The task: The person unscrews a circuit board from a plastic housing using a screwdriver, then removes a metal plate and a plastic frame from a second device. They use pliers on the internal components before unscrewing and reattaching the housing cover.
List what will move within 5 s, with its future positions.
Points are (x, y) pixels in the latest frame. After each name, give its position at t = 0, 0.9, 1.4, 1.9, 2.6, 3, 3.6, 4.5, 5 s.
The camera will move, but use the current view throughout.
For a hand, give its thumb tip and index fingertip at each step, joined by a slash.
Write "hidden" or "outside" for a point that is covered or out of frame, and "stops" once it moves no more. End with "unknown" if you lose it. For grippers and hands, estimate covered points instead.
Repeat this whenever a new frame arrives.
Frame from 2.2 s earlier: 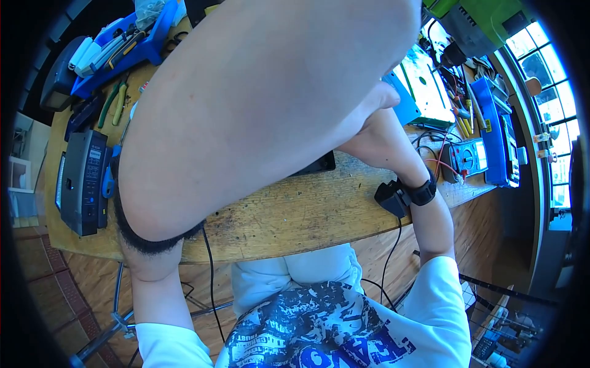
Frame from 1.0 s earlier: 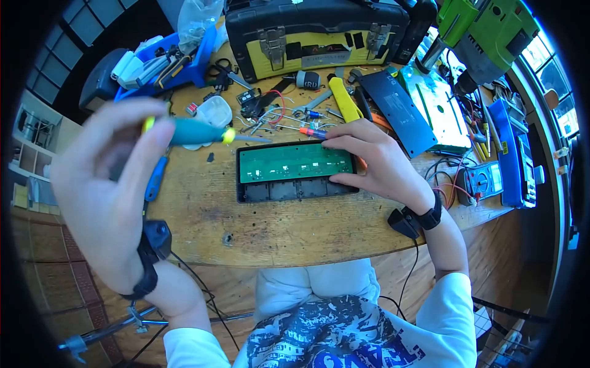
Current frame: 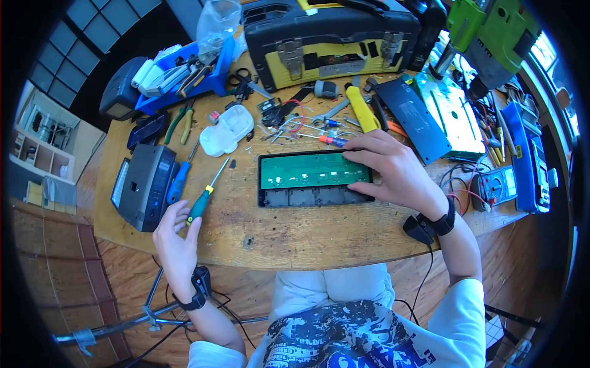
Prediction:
black cover plate marked LIQ: (412, 119) (414, 107) (325, 182) (325, 183) (318, 177) (318, 178) (314, 185) stops
left hand: (196, 219)/(185, 203) (206, 209)/(204, 195) (297, 249)/(265, 157) (287, 221)/(292, 142) (286, 218)/(286, 143) (285, 218)/(286, 147) (281, 220)/(295, 178) (213, 222)/(206, 187) (194, 211)/(194, 187)
right hand: (357, 185)/(351, 156) (411, 135)/(434, 97) (352, 208)/(338, 130) (354, 209)/(345, 127) (356, 202)/(348, 133) (358, 205)/(347, 136) (407, 141)/(409, 125) (413, 149)/(414, 143) (394, 145)/(401, 140)

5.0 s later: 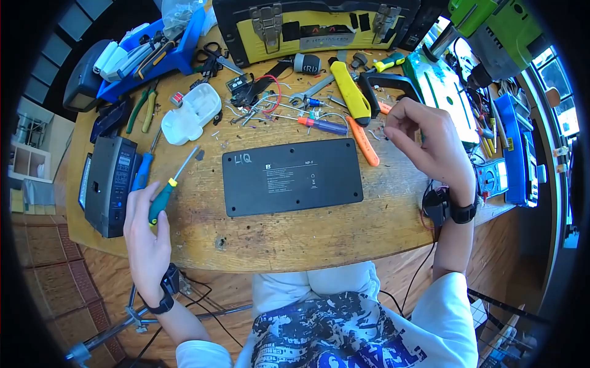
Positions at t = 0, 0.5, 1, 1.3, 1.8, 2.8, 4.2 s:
green and yellow screwdriver: (167, 191) (135, 103) (183, 2) (179, 32) (189, 35) (277, 100) (260, 122)
left hand: (158, 211)/(155, 184) (103, 114)/(100, 60) (169, 8)/outside (151, 70)/(157, 45) (207, 63)/(205, 45) (285, 99)/(278, 61) (286, 113)/(295, 88)
right hand: (389, 131)/(397, 126) (342, 141)/(329, 127) (294, 147)/(289, 137) (295, 153)/(288, 140) (299, 160)/(291, 148) (298, 143)/(296, 131) (295, 145)/(296, 136)

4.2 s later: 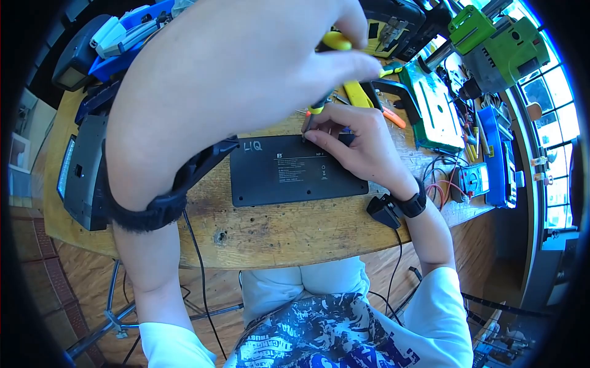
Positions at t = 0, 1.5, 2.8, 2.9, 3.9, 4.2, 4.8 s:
green and yellow screwdriver: (322, 97) (369, 61) (376, 70) (368, 62) (379, 81) (366, 51) (378, 67)
left hand: (374, 88)/(357, 73) (388, 78)/(389, 66) (361, 70)/(372, 55) (360, 70)/(369, 55) (383, 89)/(370, 76) (386, 55)/(357, 50) (353, 63)/(355, 26)
right hand: (311, 134)/(312, 126) (303, 136)/(317, 132) (302, 138)/(324, 134) (301, 137)/(322, 133) (302, 137)/(311, 131) (300, 138)/(312, 134) (370, 80)/(365, 4)

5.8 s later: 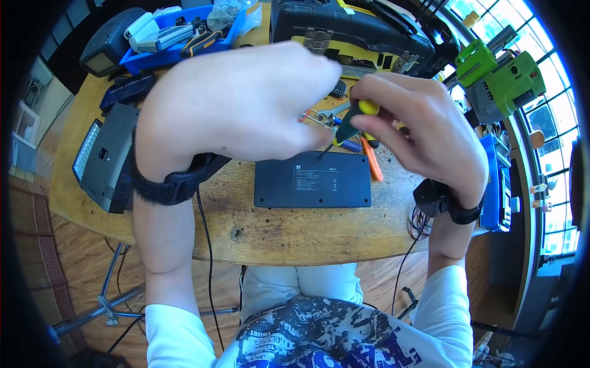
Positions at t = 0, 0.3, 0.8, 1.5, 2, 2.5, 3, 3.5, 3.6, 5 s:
green and yellow screwdriver: (348, 126) (350, 126) (344, 138) (338, 127) (343, 133) (340, 136) (416, 122) (427, 151) (422, 160) (411, 168)
black plastic housing with green circuit board: (313, 180) (313, 180) (313, 180) (313, 180) (313, 180) (313, 180) (313, 180) (313, 180) (313, 180) (354, 128)
black cover plate marked LIQ: (313, 179) (313, 179) (313, 179) (313, 179) (313, 179) (313, 179) (313, 179) (313, 179) (313, 179) (356, 129)
left hand: (316, 114)/(327, 78) (284, 205)/(291, 154) (282, 212)/(288, 158) (283, 208)/(291, 167) (281, 208)/(290, 167) (284, 209)/(286, 169) (284, 211)/(284, 165) (283, 211)/(282, 162) (284, 210)/(283, 160) (355, 174)/(367, 24)
right hand: (363, 117)/(362, 101) (353, 126)/(356, 107) (345, 146)/(351, 117) (342, 140)/(336, 116) (354, 141)/(341, 122) (348, 142)/(346, 125) (412, 135)/(415, 113) (423, 153)/(429, 147) (418, 161)/(425, 155) (362, 182)/(365, 108)

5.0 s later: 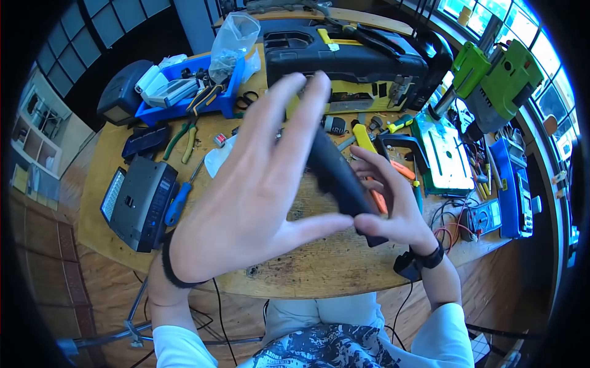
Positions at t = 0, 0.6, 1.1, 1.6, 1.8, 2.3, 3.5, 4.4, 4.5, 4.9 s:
black plastic housing with green circuit board: (337, 177) (377, 163) (92, 160) (113, 187) (115, 186) (117, 179) (110, 190) stops
large dark gray device with ports: (141, 202) (141, 202) (141, 202) (141, 202) (141, 202) (141, 202) (142, 198) (319, 228) (317, 226) (312, 227)
left hand: (337, 222)/(322, 82) (365, 242)/(330, 137) (108, 207)/(67, 158) (111, 221)/(91, 177) (112, 221)/(95, 175) (114, 213)/(95, 176) (149, 229)/(103, 163) (294, 264)/(326, 180) (292, 264)/(320, 179) (282, 274)/(295, 176)
right hand: (353, 224)/(357, 148) (376, 225)/(364, 163) (335, 248)/(320, 204) (331, 248)/(312, 227) (332, 249)/(312, 228) (330, 254)/(310, 234) (334, 257)/(313, 234) (384, 190)/(393, 182) (384, 190)/(393, 183) (365, 207)/(365, 199)

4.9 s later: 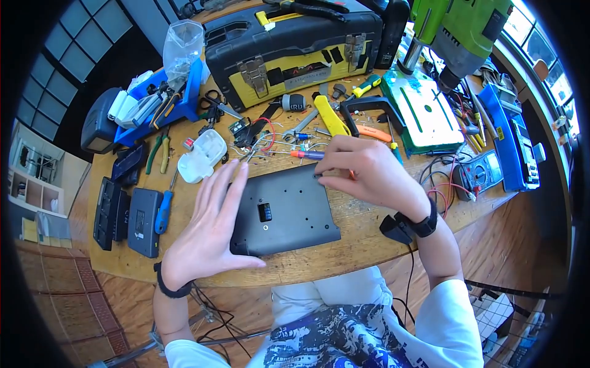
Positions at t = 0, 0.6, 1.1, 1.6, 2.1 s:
green and yellow screwdriver: (396, 152) (396, 152) (396, 152) (394, 157) (349, 134)
left hand: (258, 262)/(244, 164) (244, 260)/(231, 176) (267, 159)/(277, 132) (253, 138)/(265, 99) (248, 126)/(263, 86)
right hand: (327, 182)/(326, 173) (346, 137)/(348, 132) (359, 144)/(356, 133) (388, 175)/(407, 164) (363, 125)/(378, 110)

